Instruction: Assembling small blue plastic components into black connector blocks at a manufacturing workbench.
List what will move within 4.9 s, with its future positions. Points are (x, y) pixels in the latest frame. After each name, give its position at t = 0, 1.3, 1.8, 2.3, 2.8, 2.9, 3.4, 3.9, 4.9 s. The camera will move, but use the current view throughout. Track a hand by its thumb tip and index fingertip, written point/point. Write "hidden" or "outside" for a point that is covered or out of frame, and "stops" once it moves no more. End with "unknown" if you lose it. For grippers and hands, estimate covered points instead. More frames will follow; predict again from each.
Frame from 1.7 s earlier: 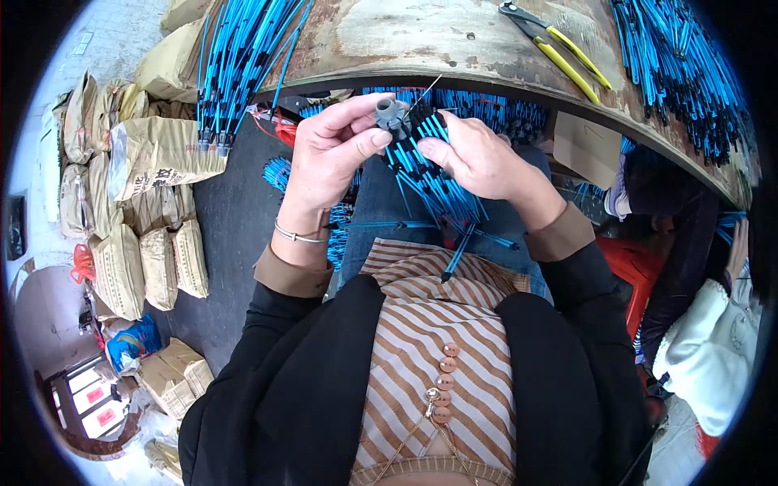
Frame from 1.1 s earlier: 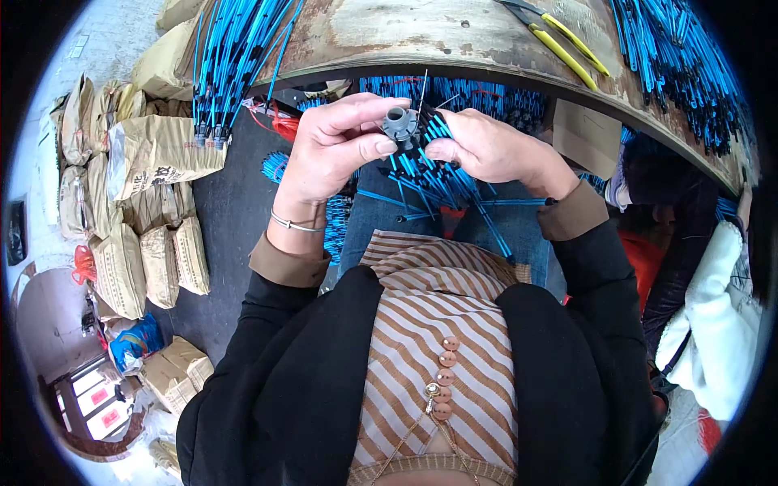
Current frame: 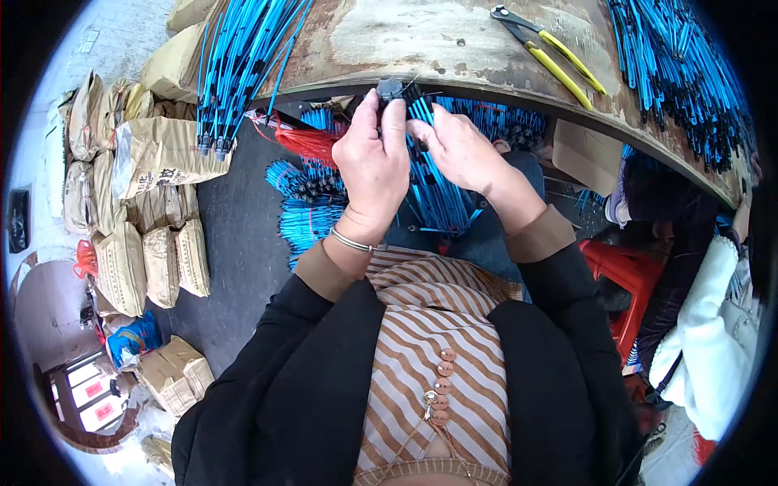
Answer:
blue umbrella rib assembly with gray hub: (423, 168) (391, 179) (382, 185) (379, 195) (374, 206) (381, 209) (380, 211) (374, 201) (378, 208)
left hand: (397, 112)/(385, 98) (361, 143)/(348, 115) (370, 147)/(359, 122) (363, 166)/(354, 131) (377, 174)/(366, 137) (386, 189)/(377, 144) (375, 179)/(364, 147) (374, 169)/(364, 159) (380, 184)/(371, 166)
right hand: (414, 128)/(429, 132) (383, 152)/(409, 154) (384, 165)/(400, 161) (375, 170)/(392, 169) (385, 186)/(386, 167) (395, 196)/(393, 179) (383, 187)/(375, 176) (405, 182)/(406, 165) (400, 188)/(404, 181)

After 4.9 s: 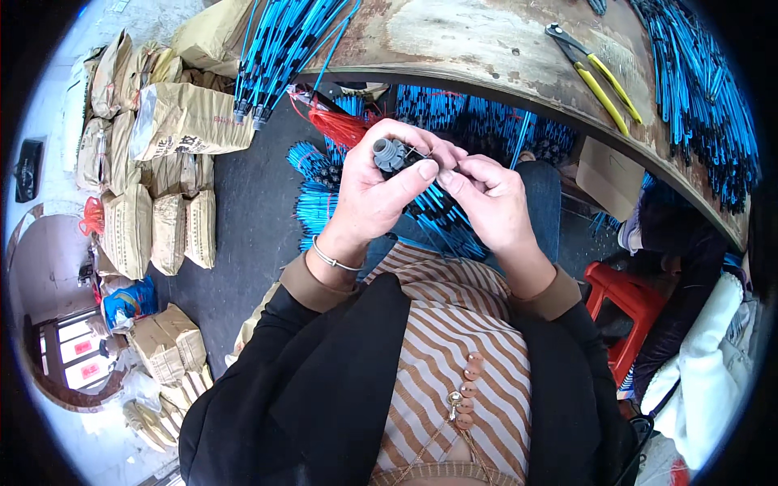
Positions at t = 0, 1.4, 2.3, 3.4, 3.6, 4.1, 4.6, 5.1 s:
blue umbrella rib assembly with gray hub: (422, 197) (439, 177) (458, 195) (491, 209) (486, 195) (485, 198) (485, 190) (462, 181)
yellow-handled cutting pliers: (592, 73) (605, 140) (560, 210) (565, 272) (571, 223) (559, 231) (571, 212) (580, 201)
left hand: (432, 172)/(428, 153) (480, 171)/(472, 128) (502, 215)/(501, 159) (519, 237)/(534, 200) (522, 225)/(532, 190) (521, 217)/(525, 190) (526, 199)/(525, 177) (484, 189)/(512, 111)
right hand: (443, 182)/(446, 175) (588, 148)/(571, 90) (587, 235)/(562, 181) (585, 328)/(556, 271) (595, 297)/(568, 226) (565, 260)/(556, 233) (590, 252)/(594, 256) (554, 247)/(554, 199)

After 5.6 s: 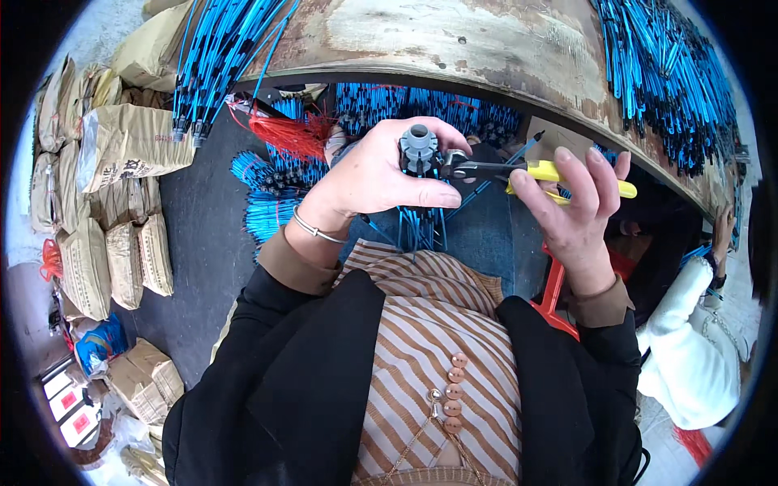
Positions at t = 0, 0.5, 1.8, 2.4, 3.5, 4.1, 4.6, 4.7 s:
blue umbrella rib assembly with gray hub: (421, 192) (427, 197) (444, 206) (431, 199) (401, 177) (436, 188) (489, 219) (409, 234)
yellow-handled cutting pliers: (535, 174) (520, 216) (515, 260) (509, 227) (568, 75) (578, 114) stops
left hand: (450, 202)/(462, 154) (460, 213)/(469, 173) (465, 238)/(486, 198) (459, 220)/(465, 189) (295, 143)/(415, 108) (446, 227)/(454, 136) (503, 243)/(492, 189) (395, 204)/(403, 150)
right hand: (542, 178)/(514, 163) (549, 232)/(535, 192) (556, 317)/(502, 263) (529, 262)/(508, 223) (576, 84)/(589, 62) (495, 210)/(528, 143) (616, 266)/(653, 233) (606, 262)/(645, 234)

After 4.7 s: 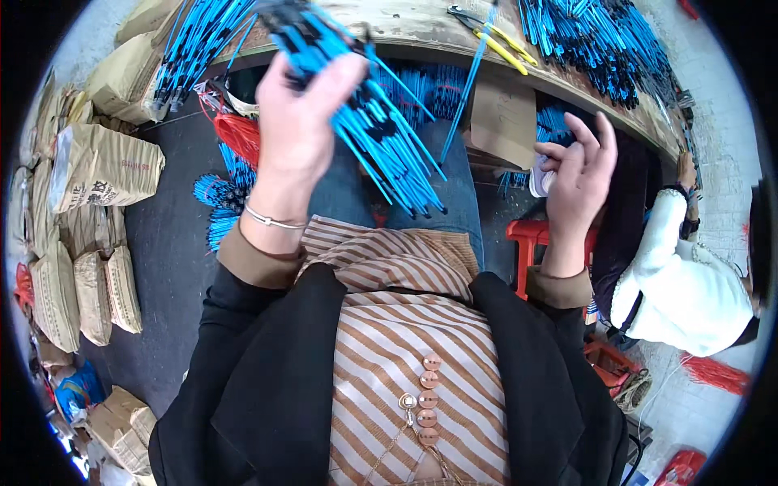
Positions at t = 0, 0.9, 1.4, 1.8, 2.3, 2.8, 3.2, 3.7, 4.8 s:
blue umbrella rib assembly with gray hub: (359, 109) (416, 170) (398, 177) (401, 177) (404, 164) (393, 164) (407, 144) (404, 166) (401, 161)
left hand: (345, 69)/(349, 45) (363, 146)/(386, 167) (363, 153)/(375, 158) (382, 171)/(387, 181) (359, 180)/(384, 170) (363, 155)/(365, 158) (301, 102)/(315, 111) (401, 153)/(396, 160) (399, 151)/(391, 160)
right hand: (555, 147)/(580, 113) (421, 171)/(433, 125) (400, 176)/(386, 135) (408, 178)/(392, 146) (421, 159)/(416, 126) (414, 150)/(411, 114) (539, 124)/(525, 81) (417, 151)/(417, 114) (417, 144)/(422, 112)

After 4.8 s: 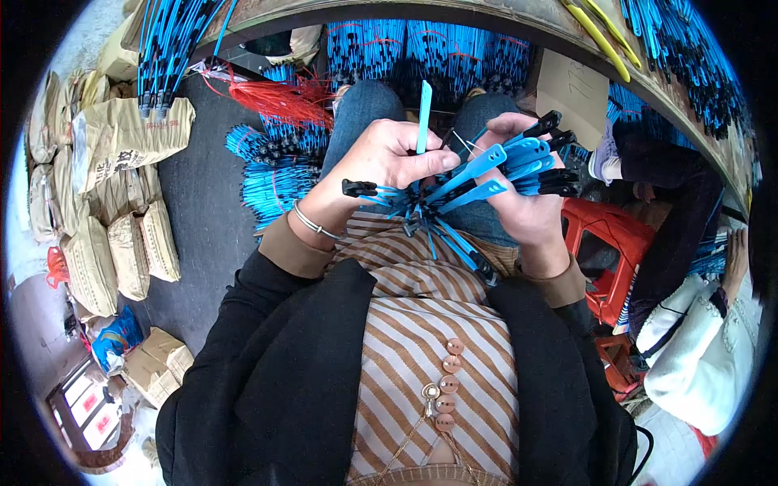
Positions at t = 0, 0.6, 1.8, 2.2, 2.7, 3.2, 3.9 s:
blue umbrella rib assembly with gray hub: (452, 185) (439, 153) (371, 119) (363, 124) (372, 156) (357, 96) (416, 98)
left hand: (451, 163)/(439, 173) (431, 140)/(454, 135) (341, 103)/(346, 84) (324, 103)/(324, 85) (345, 136)/(355, 111) (277, 69)/(285, 37) (406, 75)/(429, 56)
right hand: (475, 170)/(488, 120) (472, 143)/(494, 98) (441, 169)/(445, 95) (438, 182)/(422, 164) (505, 176)/(516, 159) (585, 244)/(594, 248) (443, 194)/(478, 16)

